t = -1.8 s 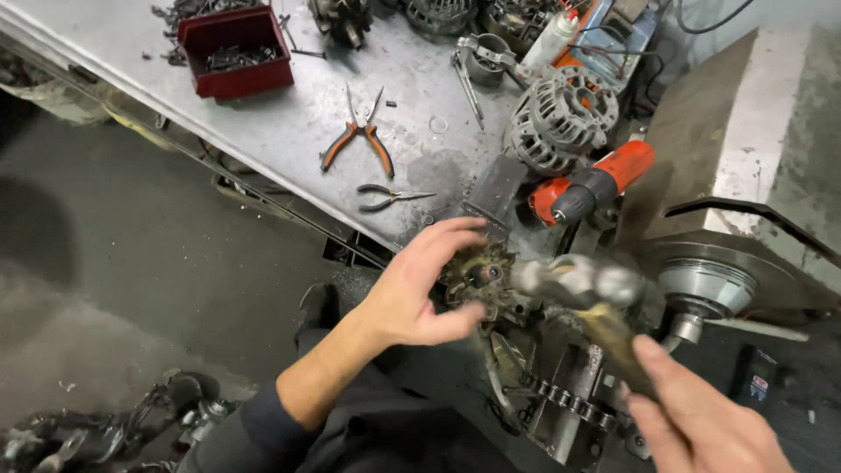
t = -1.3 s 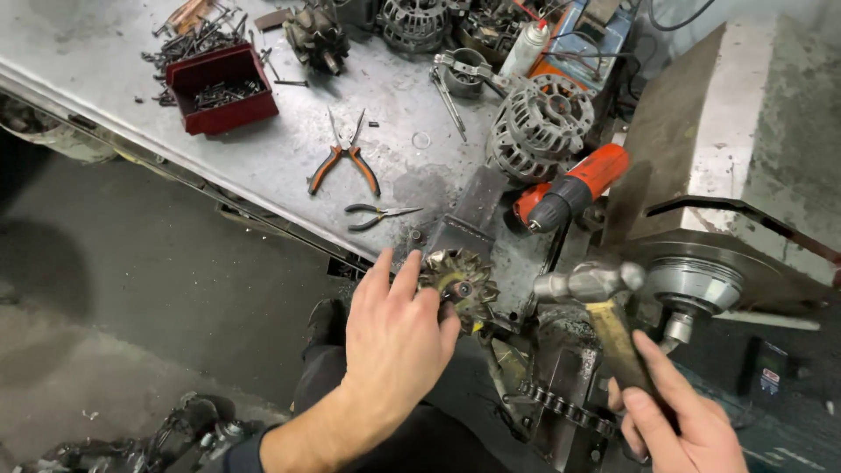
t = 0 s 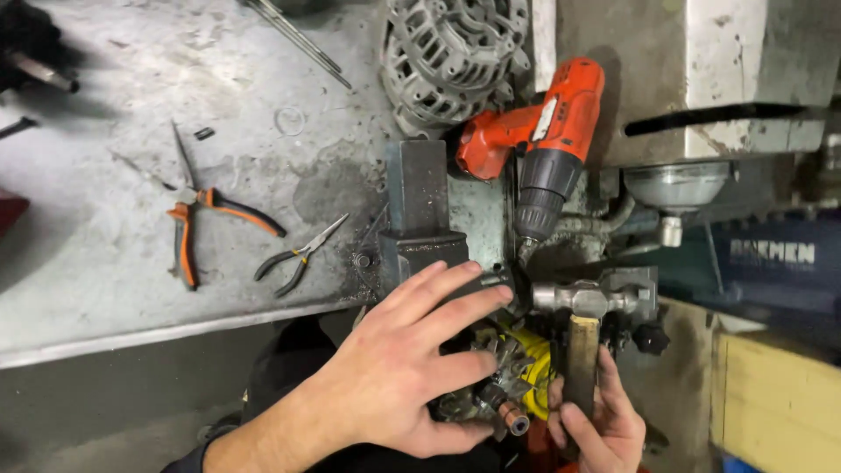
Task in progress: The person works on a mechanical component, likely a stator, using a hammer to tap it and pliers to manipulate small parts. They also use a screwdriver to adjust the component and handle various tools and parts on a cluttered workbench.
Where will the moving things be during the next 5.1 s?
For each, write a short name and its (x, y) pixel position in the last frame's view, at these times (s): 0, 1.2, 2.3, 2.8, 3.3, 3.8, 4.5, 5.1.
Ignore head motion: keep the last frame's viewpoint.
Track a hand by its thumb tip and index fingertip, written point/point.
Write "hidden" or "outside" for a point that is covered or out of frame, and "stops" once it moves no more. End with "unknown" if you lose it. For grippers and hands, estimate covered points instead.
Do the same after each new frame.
ball-peen hammer with wooden handle: (583, 344) (541, 367) (525, 378) (524, 378) (527, 381) (523, 382) (515, 387) (523, 397)
left hand: (478, 428)/(484, 365) (474, 414)/(475, 375) (482, 401)/(496, 361) (490, 368)/(481, 362) (493, 366)/(485, 362) (494, 376)/(490, 366) (498, 362)/(491, 353) (478, 356)/(495, 335)
right hand: (566, 411)/(601, 350) (516, 421)/(556, 376) (501, 431)/(540, 382) (499, 432)/(537, 387) (502, 432)/(539, 387) (498, 430)/(535, 386) (490, 433)/(527, 389) (497, 445)/(535, 400)

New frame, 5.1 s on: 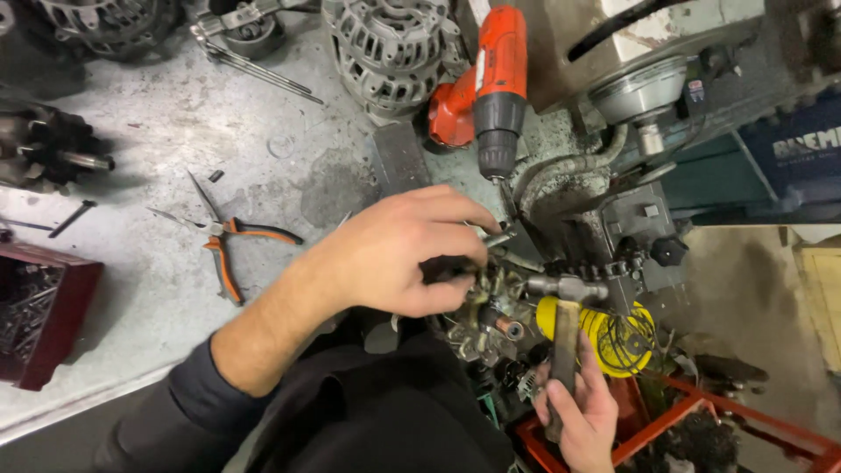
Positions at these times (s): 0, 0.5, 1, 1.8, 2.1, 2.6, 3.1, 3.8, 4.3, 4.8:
ball-peen hammer with wooden handle: (566, 334) (579, 350) (626, 355) (639, 362) (592, 376) (584, 374) (523, 217) (477, 208) (490, 197) (490, 197)
small black-handled needle-nose pliers: (343, 222) (343, 222) (343, 222) (343, 222) (343, 222) (343, 222) (343, 222) (326, 261) (318, 256) (638, 366)
left hand: (461, 293)/(469, 270) (348, 255)/(339, 245) (454, 383)/(449, 253) (463, 357)/(476, 257) (463, 357)/(476, 257) (468, 358)/(479, 258) (437, 366)/(425, 261) (328, 274)/(314, 267) (329, 264)/(309, 262) (538, 402)/(561, 302)
right hand: (552, 385)/(580, 334) (563, 403)/(594, 349) (618, 408)/(653, 354) (627, 423)/(659, 380) (603, 427)/(618, 385) (604, 429)/(610, 396) (530, 253)/(527, 208) (496, 243)/(499, 200) (549, 314)/(561, 286) (570, 384)/(571, 311)

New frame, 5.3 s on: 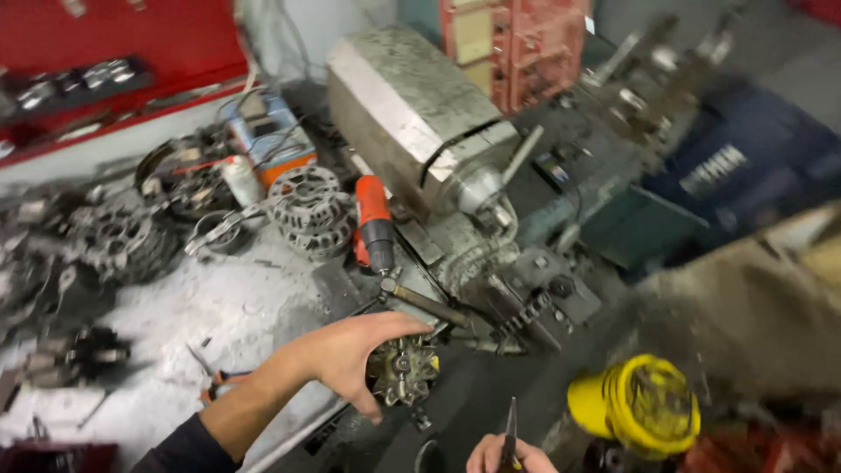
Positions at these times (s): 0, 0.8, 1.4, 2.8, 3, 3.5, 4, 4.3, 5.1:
small black-handled needle-nose pliers: (510, 449) (416, 462) (403, 437) (349, 405) (348, 391) (343, 380) (342, 379) (339, 373) (339, 373)
left hand: (376, 416)/(428, 326) (381, 371)/(417, 300) (416, 380)/(390, 303) (380, 391)/(404, 309) stops
right hand: (510, 460)/(495, 463) outside/(400, 471) (406, 456)/(385, 452) (368, 433)/(347, 428) (367, 419)/(345, 418) (363, 409)/(341, 406) (364, 408)/(346, 409) (363, 403)/(343, 399) (351, 398)/(333, 405)

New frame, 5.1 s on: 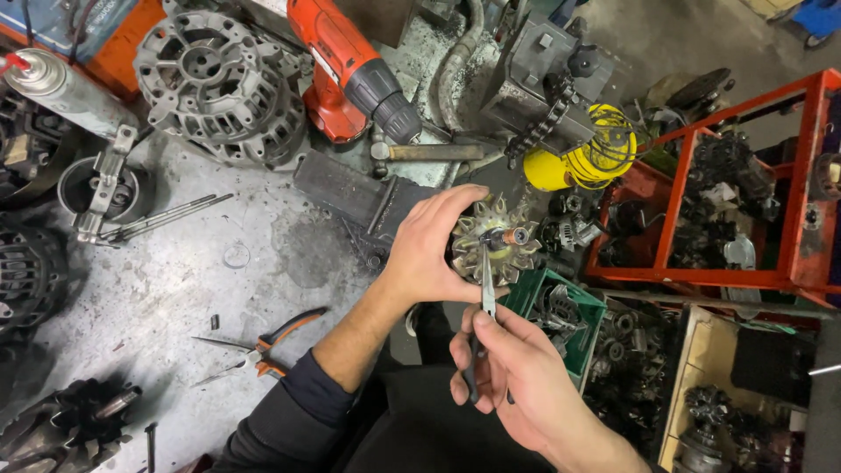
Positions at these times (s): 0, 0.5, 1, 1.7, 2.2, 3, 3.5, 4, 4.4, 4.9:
small black-handled needle-nose pliers: (488, 310) (561, 291) (567, 241) (571, 247) (571, 245) (563, 247) (570, 240) stops
right hand: (482, 315)/(466, 332) (541, 318)/(514, 314) (603, 263)/(583, 215) (603, 270)/(579, 219) (599, 267)/(586, 210) (593, 265)/(574, 218) (602, 265)/(583, 210) (603, 256)/(586, 205) (598, 257)/(567, 202) (598, 254)/(584, 203)

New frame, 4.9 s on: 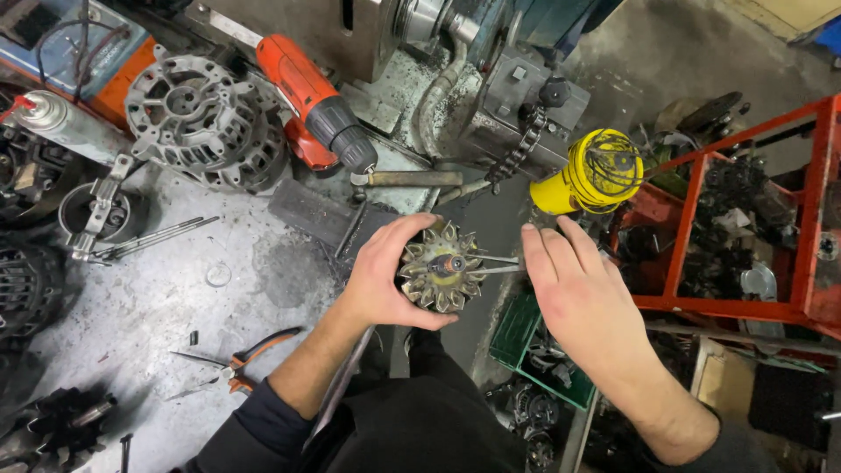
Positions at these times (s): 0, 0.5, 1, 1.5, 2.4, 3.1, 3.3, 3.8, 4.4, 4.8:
right hand: (545, 281)/(530, 231) (545, 273)/(529, 222) (544, 275)/(524, 229) (545, 269)/(526, 227) (541, 262)/(523, 218) (544, 265)/(517, 215) (545, 263)/(519, 212) (533, 264)/(521, 210) (530, 261)/(523, 221) (530, 254)/(526, 237)

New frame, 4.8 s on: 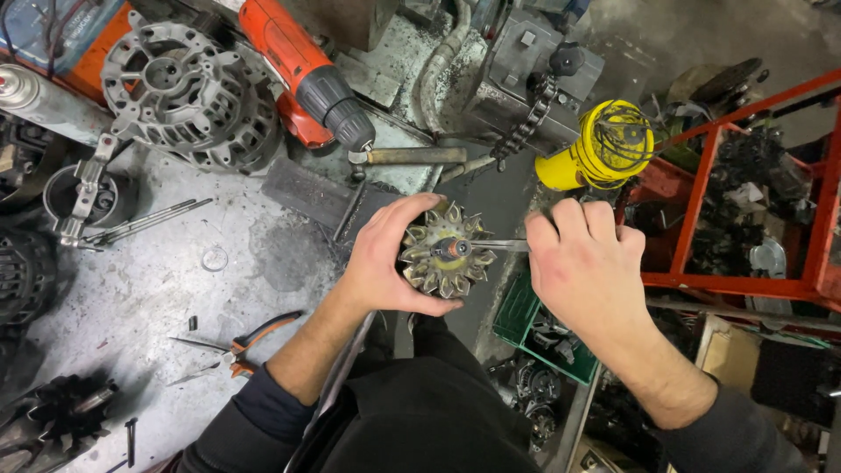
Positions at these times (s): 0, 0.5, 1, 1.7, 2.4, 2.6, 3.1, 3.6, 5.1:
ball-peen hammer with wooden handle: (405, 156) (405, 156) (405, 156) (405, 156) (405, 156) (405, 156) (405, 156) hidden (612, 289)
small black-handled needle-nose pliers: (523, 246) (525, 244) (525, 245) (525, 242) (532, 238) (530, 226) (481, 187) hidden hidden
left hand: (453, 298)/(435, 199) (452, 298)/(434, 201) (453, 299)/(434, 201) (453, 299)/(435, 200) (444, 307)/(425, 209) (448, 307)/(425, 208) (331, 283)/(312, 272) (353, 330)/(345, 325) (526, 308)/(433, 260)
right hand: (540, 241)/(536, 223) (543, 245)/(535, 211) (538, 257)/(535, 232) (539, 253)/(537, 234) (543, 255)/(542, 234) (536, 244)/(544, 226) (483, 207)/(469, 162) (435, 200)/(396, 172) (657, 269)/(636, 208)

